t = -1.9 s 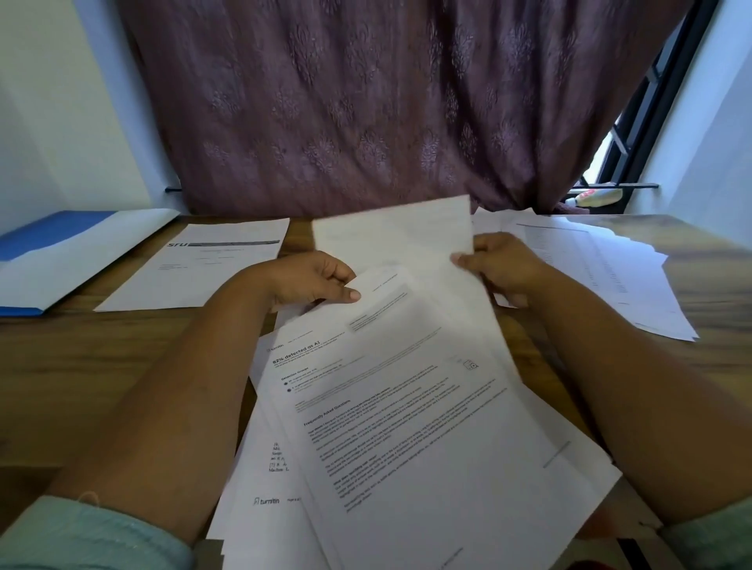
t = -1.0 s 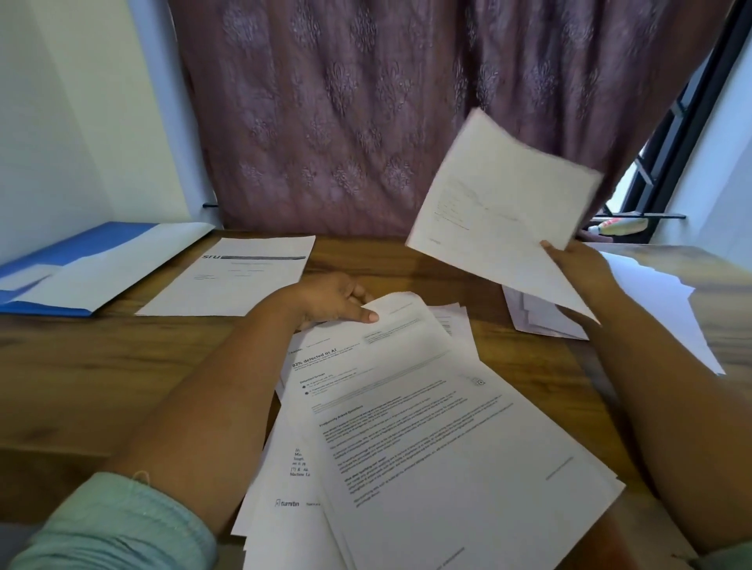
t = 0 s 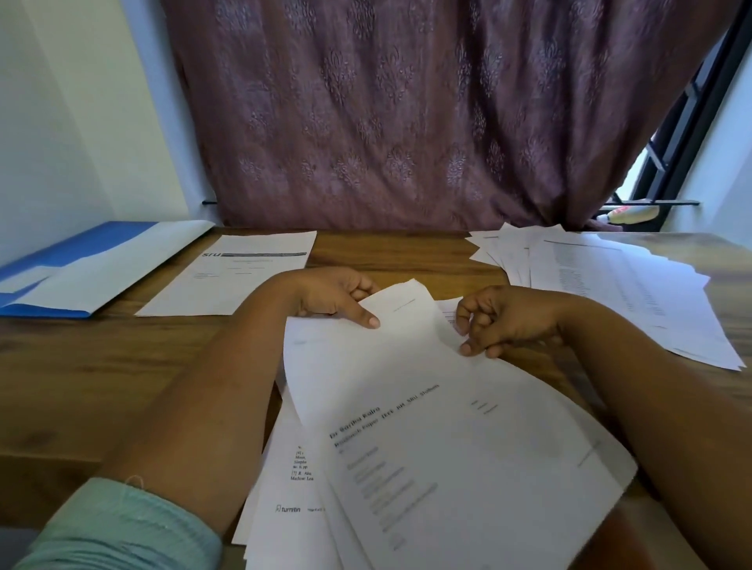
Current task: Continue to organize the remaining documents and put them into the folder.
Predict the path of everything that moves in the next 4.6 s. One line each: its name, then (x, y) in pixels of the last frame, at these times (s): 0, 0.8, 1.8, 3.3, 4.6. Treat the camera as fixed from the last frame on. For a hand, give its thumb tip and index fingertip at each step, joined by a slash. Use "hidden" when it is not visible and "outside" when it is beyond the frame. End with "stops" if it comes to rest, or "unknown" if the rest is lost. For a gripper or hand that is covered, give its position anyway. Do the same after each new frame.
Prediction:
stack of printed papers: (417, 452) (424, 451) (428, 437) (428, 448) (421, 449)
research paper title page: (447, 435) (442, 446) (440, 443) (439, 443) (438, 461)
left hand: (376, 326)/(386, 312) (364, 328)/(373, 319) (369, 330)/(386, 294) (367, 327)/(377, 296) (368, 323)/(374, 307)
right hand: (463, 354)/(462, 339) (459, 290)/(461, 294) (463, 273)/(451, 277) (479, 278)/(482, 293) (481, 277)/(470, 286)

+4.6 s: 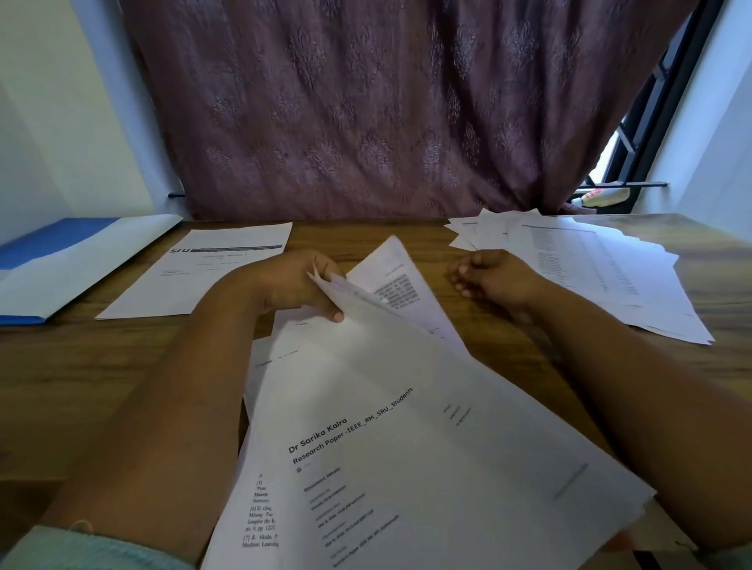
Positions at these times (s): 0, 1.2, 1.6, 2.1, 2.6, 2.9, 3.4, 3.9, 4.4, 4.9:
stack of printed papers: (405, 441) (399, 425) (403, 421) (415, 418) (408, 421) (407, 419) (410, 419) (411, 419) (412, 419) (418, 422)
research paper title page: (423, 452) (399, 443) (403, 439) (417, 423) (414, 424) (413, 425) (416, 425) (413, 425) (418, 422) (423, 427)
sheet with dense two-column text: hidden (476, 332) (471, 325) (480, 304) (516, 184) (494, 196) (495, 197) (491, 197) (492, 198) (487, 202)
left hand: (347, 315)/(353, 299) (335, 317)/(347, 282) (333, 320)/(352, 297) (333, 319)/(350, 293) (340, 317)/(356, 292) (340, 314)/(356, 287) (339, 308)/(350, 264) (358, 313)/(357, 297) (361, 299)/(363, 285) (366, 304)/(364, 289)
right hand: (461, 264)/(450, 273) (453, 265)/(451, 257) (455, 266)/(448, 259) (472, 282)/(467, 267) (541, 216)/(552, 208) (506, 243)/(510, 238) (508, 240)/(511, 237) (503, 236)/(505, 228) (502, 241)/(506, 228) (500, 245)/(503, 234)

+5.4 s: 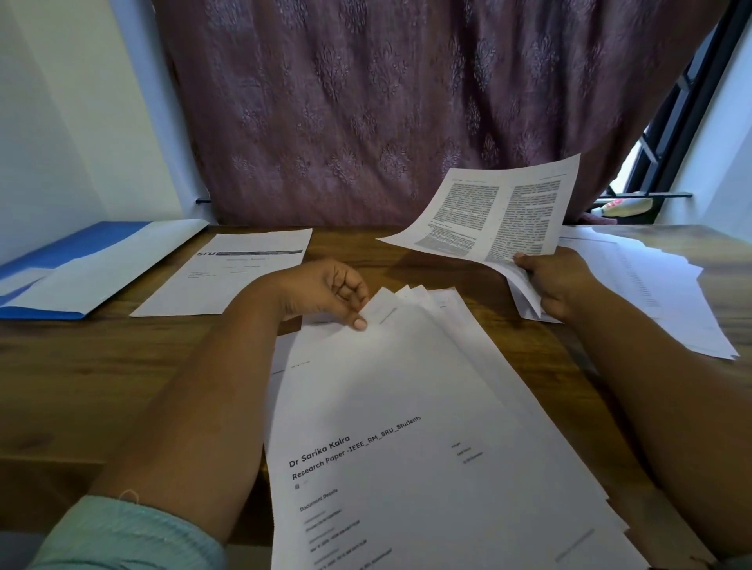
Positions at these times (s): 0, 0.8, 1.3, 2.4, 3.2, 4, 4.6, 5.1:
stack of printed papers: (429, 441) (424, 435) (422, 441) (418, 445) (418, 427) (426, 409) (418, 434) (407, 438)
research paper title page: (429, 452) (419, 447) (419, 447) (413, 457) (406, 437) (426, 409) (414, 428) (404, 432)
sheet with dense two-column text: (493, 217) (493, 219) (494, 222) (476, 236) (473, 237) (460, 285) (474, 332) (502, 366)
left hand: (366, 326)/(369, 315) (363, 320)/(363, 314) (357, 317)/(363, 314) (375, 313)/(387, 316) (385, 331)/(384, 319) (369, 267)/(364, 261) (370, 290)/(374, 282) (358, 300)/(377, 290)
right hand: (513, 255)/(519, 243) (512, 253)/(516, 243) (512, 254)/(516, 245) (506, 253)/(503, 248) (506, 251)/(506, 246) (472, 325)/(447, 303) (457, 298)/(448, 297) (467, 318)/(463, 321)

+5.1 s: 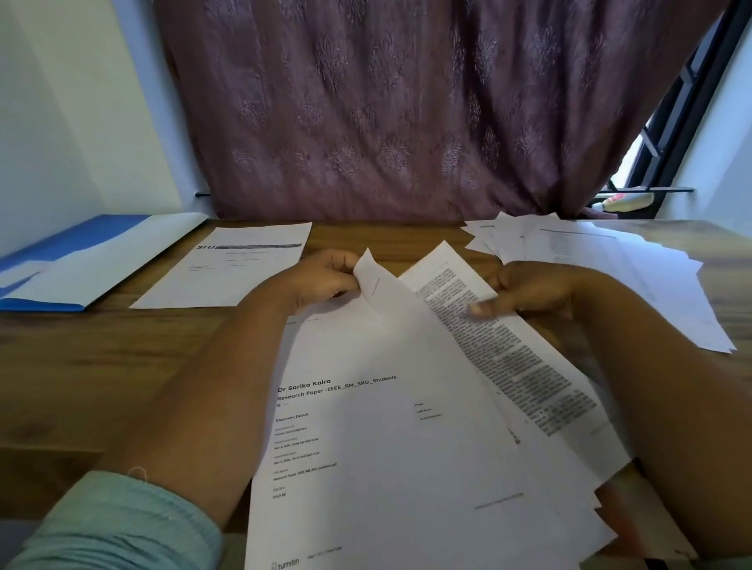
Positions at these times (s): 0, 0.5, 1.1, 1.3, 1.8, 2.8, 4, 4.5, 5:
stack of printed papers: (405, 429) (412, 437) (414, 429) (415, 428) (411, 425) (406, 399) (411, 415) (410, 387) (412, 393)
research paper title page: (402, 423) (401, 448) (402, 438) (403, 437) (403, 436) (401, 399) (405, 417) (405, 390) (406, 393)
sheet with dense two-column text: (499, 358) (498, 230) (483, 225) (481, 225) (482, 225) (475, 300) hidden hidden hidden
left hand: (358, 292)/(376, 283) (366, 321)/(375, 311) (356, 326)/(371, 297) (361, 324)/(369, 293) (355, 314)/(361, 285) (347, 258)/(359, 248) (356, 318)/(368, 300) (372, 293)/(366, 285) (375, 299)/(378, 281)
right hand: (466, 310)/(462, 313) (533, 251)/(534, 239) (519, 250)/(521, 244) (517, 250)/(519, 244) (516, 246)/(518, 242) (458, 283)/(443, 283) (439, 334)/(451, 301) (441, 294)/(448, 265) (448, 306)/(470, 260)

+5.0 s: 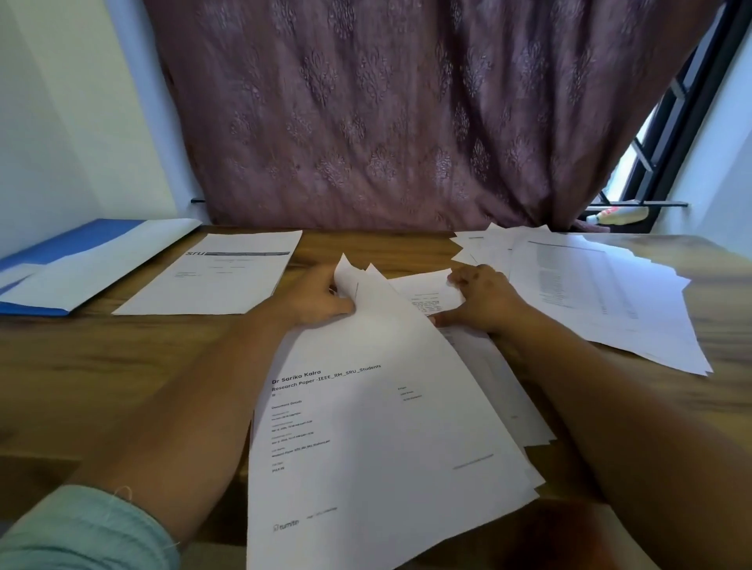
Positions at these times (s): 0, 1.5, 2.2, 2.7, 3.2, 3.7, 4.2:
stack of printed papers: (388, 405) (397, 403) (390, 402) (393, 417) (394, 414) (411, 399) (410, 397)
research paper title page: (382, 405) (390, 405) (386, 407) (386, 418) (385, 415) (401, 405) (401, 404)
left hand: (354, 310)/(358, 292) (362, 308)/(367, 276) (344, 304)/(345, 283) (352, 313)/(361, 306) (345, 312)/(356, 303) (349, 312)/(369, 284) (352, 313)/(371, 280)
right hand: (426, 319)/(452, 273) (430, 295)/(451, 267) (454, 268)/(456, 287) (425, 312)/(444, 293) (438, 313)/(451, 302) (443, 279)/(449, 292) (443, 274)/(444, 289)

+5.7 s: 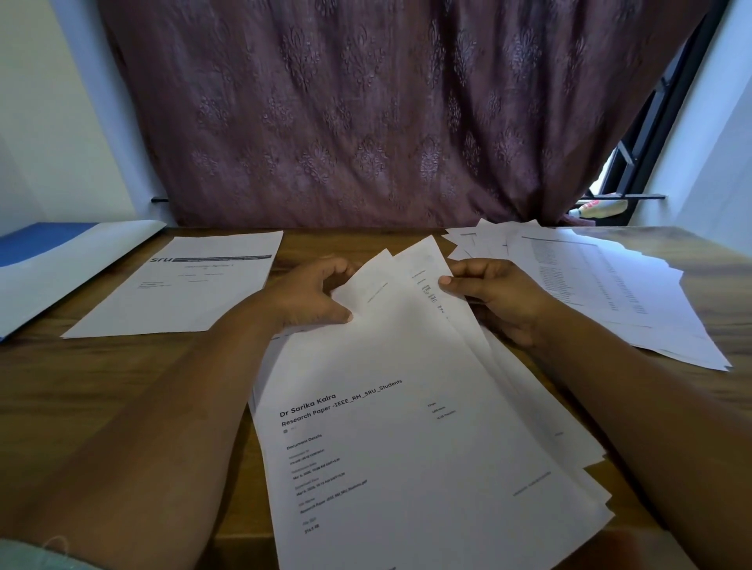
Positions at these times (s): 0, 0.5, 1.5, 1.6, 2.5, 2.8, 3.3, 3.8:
stack of printed papers: (417, 411) (412, 425) (410, 412) (412, 411) (390, 420) (388, 431) (380, 408) (382, 421)
research paper title page: (411, 423) (406, 437) (404, 430) (406, 429) (387, 432) (386, 437) (373, 414) (372, 427)
sheet with short two-column paragraphs: hidden hidden hidden hidden (466, 273) (500, 207) (455, 246) (492, 391)
left hand: (356, 321)/(365, 284) (347, 324)/(344, 311) (345, 319)/(347, 303) (346, 320)/(346, 302) (344, 306)/(357, 285) (348, 327)/(360, 305) (337, 284)/(349, 272) (355, 311)/(365, 293)
right hand: (441, 279)/(432, 280) (460, 316)/(471, 296) (449, 284)/(452, 294) (446, 280)/(450, 292) (479, 288)/(476, 281) (551, 221)/(554, 217) (495, 252)/(491, 247) (457, 294)/(488, 338)

